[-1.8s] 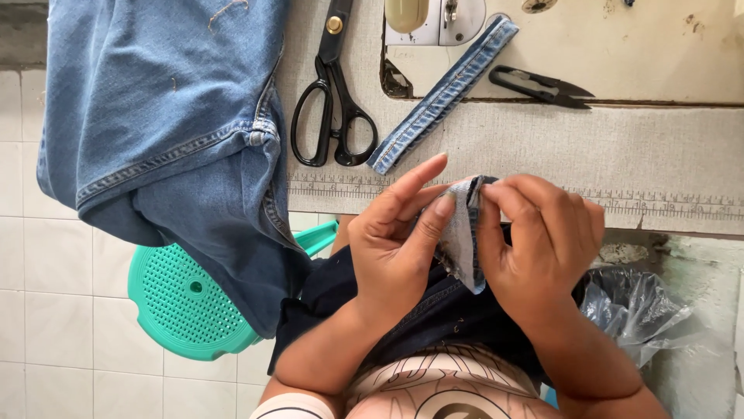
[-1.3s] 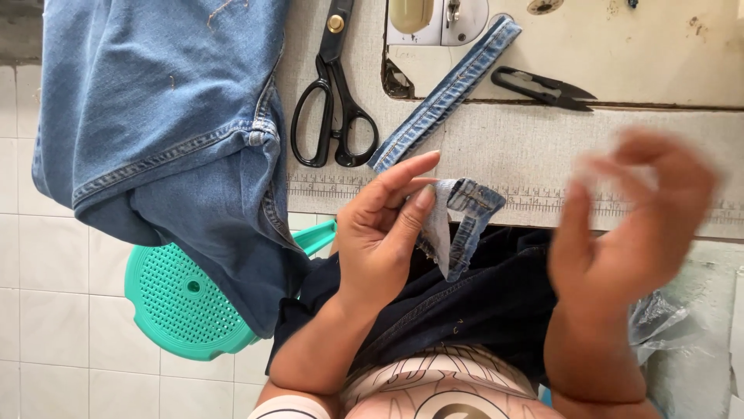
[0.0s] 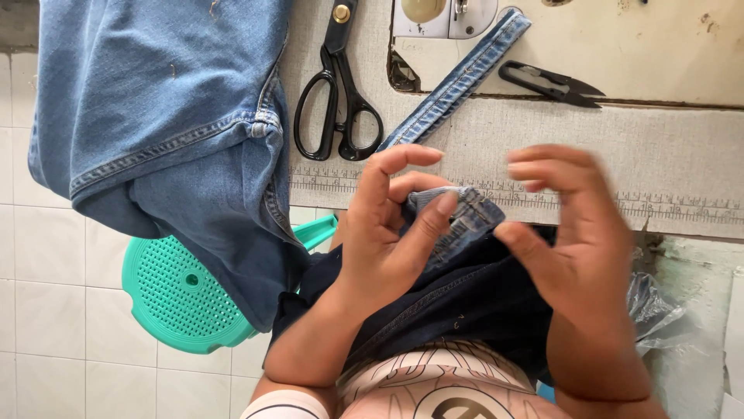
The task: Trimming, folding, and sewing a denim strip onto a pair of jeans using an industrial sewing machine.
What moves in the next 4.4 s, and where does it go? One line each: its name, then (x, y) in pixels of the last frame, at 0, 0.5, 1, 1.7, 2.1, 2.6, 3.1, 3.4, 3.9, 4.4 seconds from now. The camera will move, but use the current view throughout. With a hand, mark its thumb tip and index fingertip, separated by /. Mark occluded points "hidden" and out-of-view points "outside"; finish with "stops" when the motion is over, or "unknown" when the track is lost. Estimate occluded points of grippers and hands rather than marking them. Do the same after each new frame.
wide denim hem loop: (463, 221) (465, 236) (471, 225) (477, 240) (463, 236) (464, 245) (463, 229) (460, 216) (455, 216) (451, 178)
left hand: (450, 201)/(432, 165) (452, 222)/(449, 213) (453, 182)/(459, 175) (458, 204)/(462, 209) (434, 193)/(425, 190) (352, 184)/(365, 166) (446, 197)/(446, 198) (435, 178)/(435, 182) (446, 190)/(422, 178) (429, 130)/(412, 127)
right hand: (502, 222)/(517, 169) (524, 199)/(505, 212) (495, 216)/(496, 192) (471, 226)/(469, 217) (473, 226)/(470, 208) (473, 230)/(479, 226) (469, 222)/(473, 222) (495, 226)/(487, 229) (509, 207)/(501, 220) (513, 199)/(508, 182)

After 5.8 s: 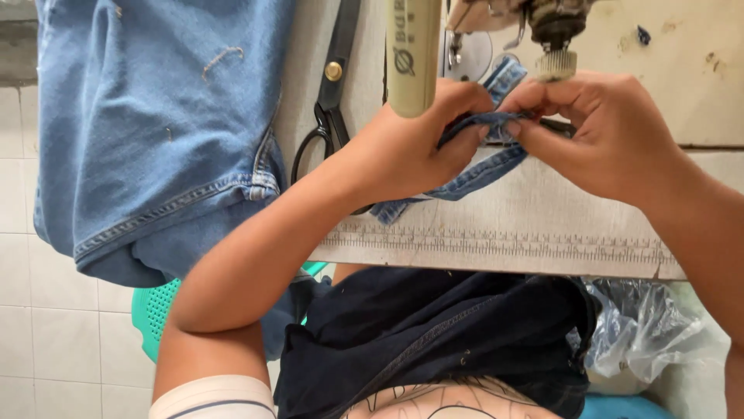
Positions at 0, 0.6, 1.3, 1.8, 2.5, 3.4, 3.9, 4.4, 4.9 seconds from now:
wide denim hem loop: (479, 149) (473, 153) (483, 143) (497, 147) (474, 140) (487, 130) (509, 112) (500, 138) (520, 109)
left hand: (483, 130)/(486, 116) (493, 135)/(473, 133) (495, 112)/(484, 94) (495, 114)/(482, 110) (485, 114)/(454, 101) (479, 91)/(444, 85) (459, 73)/(443, 67) (503, 164)/(502, 102) (499, 144)/(487, 142)
right hand: (510, 126)/(505, 116) (512, 141)/(507, 100) (523, 120)/(506, 101) (510, 141)/(501, 98) (510, 155)/(502, 97) (535, 146)/(518, 130) (563, 142)/(559, 128) (548, 118)/(554, 85) (579, 92)/(560, 82)

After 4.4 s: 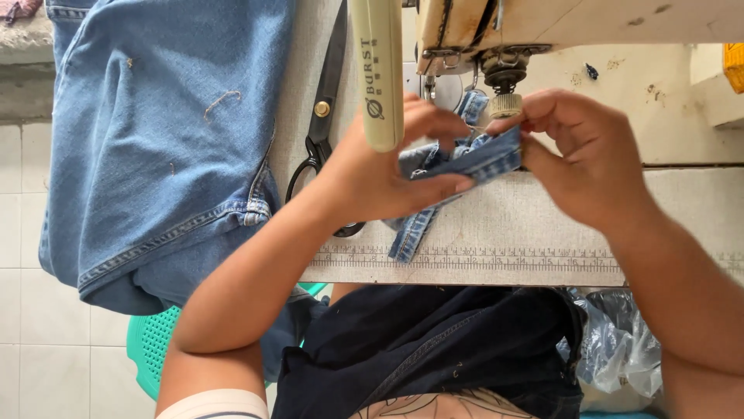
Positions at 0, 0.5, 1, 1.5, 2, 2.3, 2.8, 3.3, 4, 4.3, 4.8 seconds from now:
wide denim hem loop: (467, 165) (480, 142) (465, 145) (473, 167) (472, 163) (474, 167) (470, 165) (465, 164) (461, 150) (471, 149) (476, 163)
left hand: (469, 188)/(464, 136) (461, 173)/(451, 171) (417, 125)/(415, 119) (462, 161)/(462, 156) (452, 151)/(448, 151) (457, 158)/(458, 152) (447, 143)/(438, 141) (445, 141)/(437, 136) (421, 114)/(412, 114) (440, 126)/(437, 104) (450, 153)/(447, 150)
right hand: (510, 146)/(512, 119) (531, 125)/(514, 117) (544, 119)/(529, 104) (479, 169)/(471, 165) (483, 181)/(482, 163) (472, 187)/(475, 164) (512, 174)/(485, 152) (514, 172)/(489, 158) (518, 172)/(491, 148) (504, 174)/(483, 139) (510, 188)/(494, 151)

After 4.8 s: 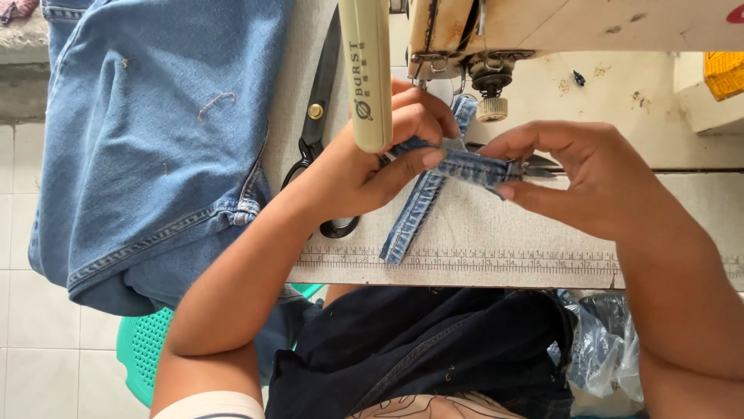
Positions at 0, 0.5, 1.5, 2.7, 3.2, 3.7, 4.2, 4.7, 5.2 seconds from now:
wide denim hem loop: (465, 166) (460, 167) (462, 176) (467, 165) (461, 164) (449, 158) (458, 183) (464, 182) (458, 175)
left hand: (438, 156)/(436, 153) (436, 141)/(441, 134) (469, 186)/(452, 160) (444, 154)/(433, 147) (428, 146)/(425, 145) (402, 116)/(396, 117) (432, 160)/(425, 155) (441, 168)/(431, 164) (430, 158)/(421, 147)
right hand: (500, 192)/(484, 156) (498, 195)/(471, 160) (485, 179)/(471, 152) (490, 182)/(474, 170) (488, 183)/(497, 175) (503, 200)/(474, 173) (491, 187)/(469, 165) (481, 182)/(477, 158) (476, 185)/(476, 183)

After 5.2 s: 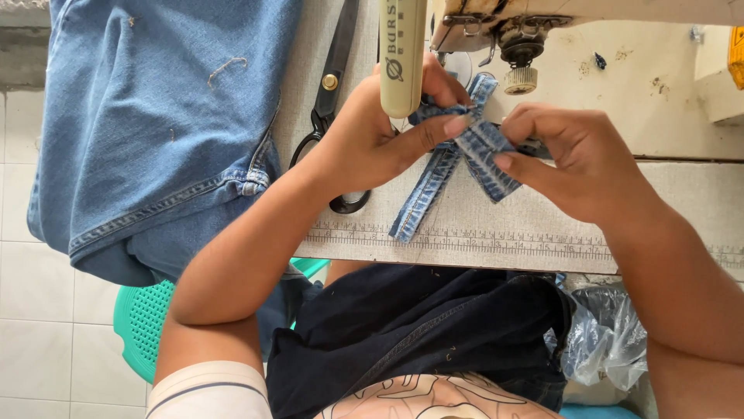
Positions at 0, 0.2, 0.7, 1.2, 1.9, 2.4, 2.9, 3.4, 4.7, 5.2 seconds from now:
wide denim hem loop: (481, 147) (478, 144) (463, 131) (470, 143) (473, 130) (473, 110) (471, 133) (481, 131) (488, 127) (491, 116)
left hand: (460, 122)/(449, 112) (457, 117)/(448, 102) (449, 94)/(428, 57) (466, 146)/(443, 139) (451, 132)/(443, 106) (455, 93)/(437, 52) (469, 123)/(454, 112) (438, 83)/(437, 42) (482, 160)/(477, 146) (473, 222)/(461, 216)
right hand: (495, 160)/(495, 158) (490, 175)/(490, 159) (493, 172)/(488, 156) (496, 170)/(483, 131) (507, 165)/(505, 146) (503, 143)/(494, 135) (491, 172)/(485, 150) (524, 171)/(527, 137) (500, 138)/(486, 128) (509, 128)/(501, 114)

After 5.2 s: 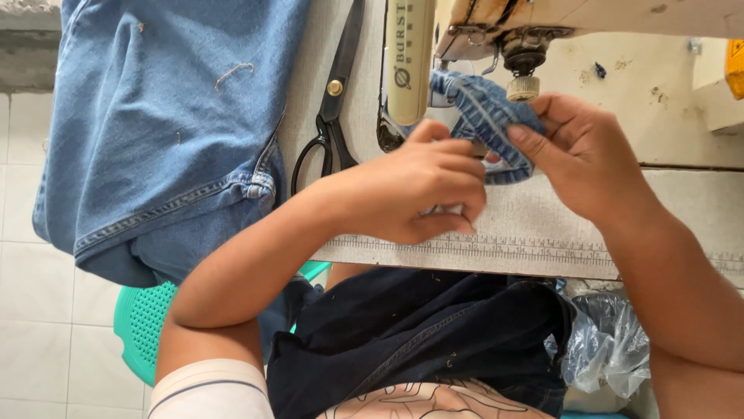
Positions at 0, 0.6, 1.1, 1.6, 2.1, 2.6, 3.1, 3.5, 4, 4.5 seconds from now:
wide denim hem loop: (493, 122) (655, 233) (603, 128) stops
narrow denim hem loop: (444, 169) (444, 169) (444, 169) (444, 169) (439, 195) (450, 230) (473, 245) (457, 205) (460, 204) (453, 210)
black thread snips: (535, 154) (535, 154) (514, 152) (447, 247) (381, 227) (350, 212) (419, 199) (464, 213) (469, 205) (463, 206)
left hand: (475, 227)/(463, 221) (286, 368)/(283, 361) (196, 365)/(185, 357) (440, 228)/(467, 195) (415, 227)/(385, 171) (369, 210)/(370, 192) (450, 203)/(447, 190) (464, 224)/(457, 196) (466, 221)/(460, 205) (460, 217)/(455, 208)
right hand: (510, 134)/(502, 121) (588, 205)/(556, 185) (529, 177)/(526, 152) (456, 268)/(451, 258) (453, 178)/(450, 175) (510, 221)/(499, 196) (487, 231)/(470, 213) (485, 212)/(481, 193) (488, 218)/(484, 198) (484, 218)/(478, 202)

